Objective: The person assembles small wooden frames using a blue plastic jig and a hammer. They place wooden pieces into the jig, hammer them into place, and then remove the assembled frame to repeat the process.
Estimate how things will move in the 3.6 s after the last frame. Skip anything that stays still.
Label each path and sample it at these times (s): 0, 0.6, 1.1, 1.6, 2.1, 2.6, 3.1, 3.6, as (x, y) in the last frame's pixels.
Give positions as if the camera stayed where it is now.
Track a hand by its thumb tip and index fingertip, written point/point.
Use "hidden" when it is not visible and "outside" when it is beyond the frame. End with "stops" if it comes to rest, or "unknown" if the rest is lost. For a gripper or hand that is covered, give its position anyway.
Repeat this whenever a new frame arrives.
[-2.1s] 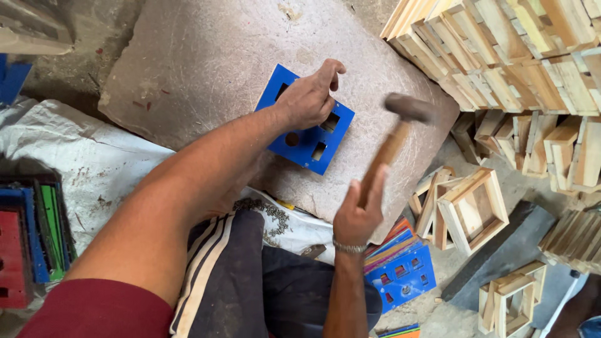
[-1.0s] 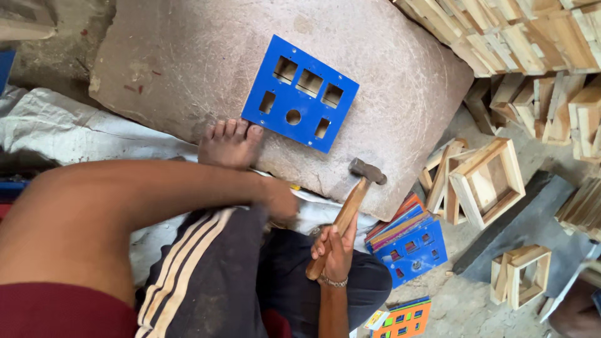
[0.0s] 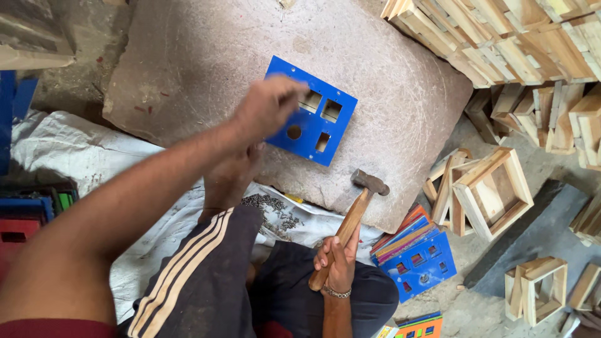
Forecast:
hammer with wooden handle: (352, 221) (350, 215) (323, 154) (310, 109) (320, 108) (322, 107) (315, 108) (338, 127)
wooden box with blue cover plate: (310, 113) (297, 112) stops
left hand: (300, 97)/(306, 93) (291, 65)/(290, 67) (286, 67)/(291, 63) (283, 71)/(276, 37) (282, 70)/(272, 36) (280, 68)/(271, 34) (279, 70)/(269, 32) (271, 66)/(267, 41)
right hand: (336, 239)/(358, 219) (332, 235)/(358, 217) (307, 196)/(330, 171) (302, 153)/(318, 121) (308, 155)/(324, 125) (308, 154)/(327, 124) (301, 153)/(318, 121) (314, 154)/(326, 138)

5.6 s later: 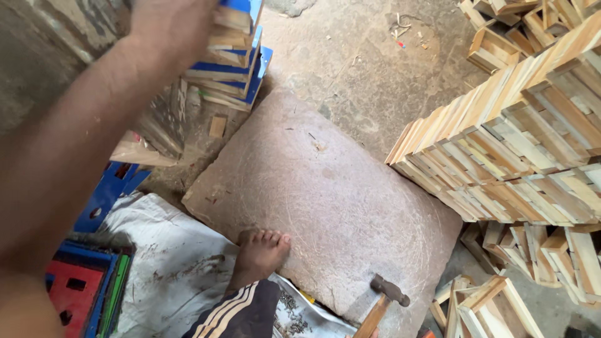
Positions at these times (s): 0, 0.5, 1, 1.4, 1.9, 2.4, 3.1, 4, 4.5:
hammer with wooden handle: (375, 315) (361, 290) (338, 319) (358, 296) (368, 299) (371, 292) (410, 252) (447, 276) (362, 272)
open wooden box frame: (498, 313) (498, 313) (488, 298) (423, 235) (336, 191) (340, 193) (339, 191) (370, 201) (368, 198)
left hand: (201, 15)/outside (347, 197)/(350, 184) (458, 289)/(478, 294) (394, 247)/(407, 237) (338, 184)/(339, 159) (348, 186)/(349, 181) (348, 185)/(346, 183) (334, 191)/(334, 183) (331, 191)/(335, 177)
right hand: (348, 282)/(379, 273) (344, 305)/(370, 293) (341, 306)/(361, 295) (340, 308)/(345, 306) (355, 310)/(354, 297) (360, 301)/(377, 288) (382, 272)/(417, 254) (371, 304)/(409, 293) (330, 294)/(365, 280)

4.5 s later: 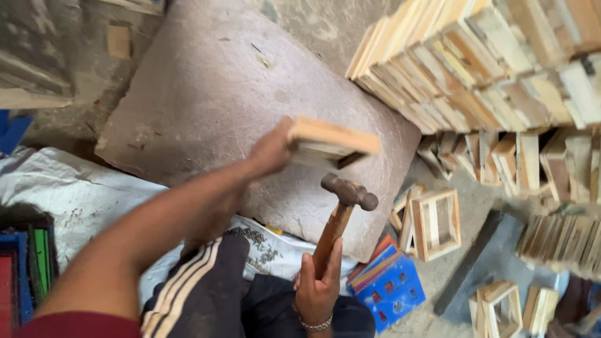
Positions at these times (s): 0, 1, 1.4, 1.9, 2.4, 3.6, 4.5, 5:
hammer with wooden handle: (334, 225) (337, 239) stops
open wooden box frame: (332, 144) (293, 157) (302, 165) (290, 164) (288, 163) (288, 163) (300, 163) (296, 162)
blue plastic plate with cutouts: (392, 292) (413, 291) (421, 285) (294, 164) (291, 160) (291, 159) (302, 159) (297, 159)
left hand: (292, 143)/(294, 127) (272, 191)/(280, 189) (291, 183)/(286, 178) (256, 136)/(254, 131) (256, 140)/(257, 135) (258, 132)/(258, 133) (263, 150)/(260, 148) (260, 262)/(261, 256)
right hand: (305, 255)/(338, 233) (390, 282)/(394, 291) (395, 279)/(398, 283) (285, 211)/(299, 191) (292, 208)/(311, 180) (293, 210)/(311, 187) (302, 204)/(317, 184) (321, 268)/(348, 254)

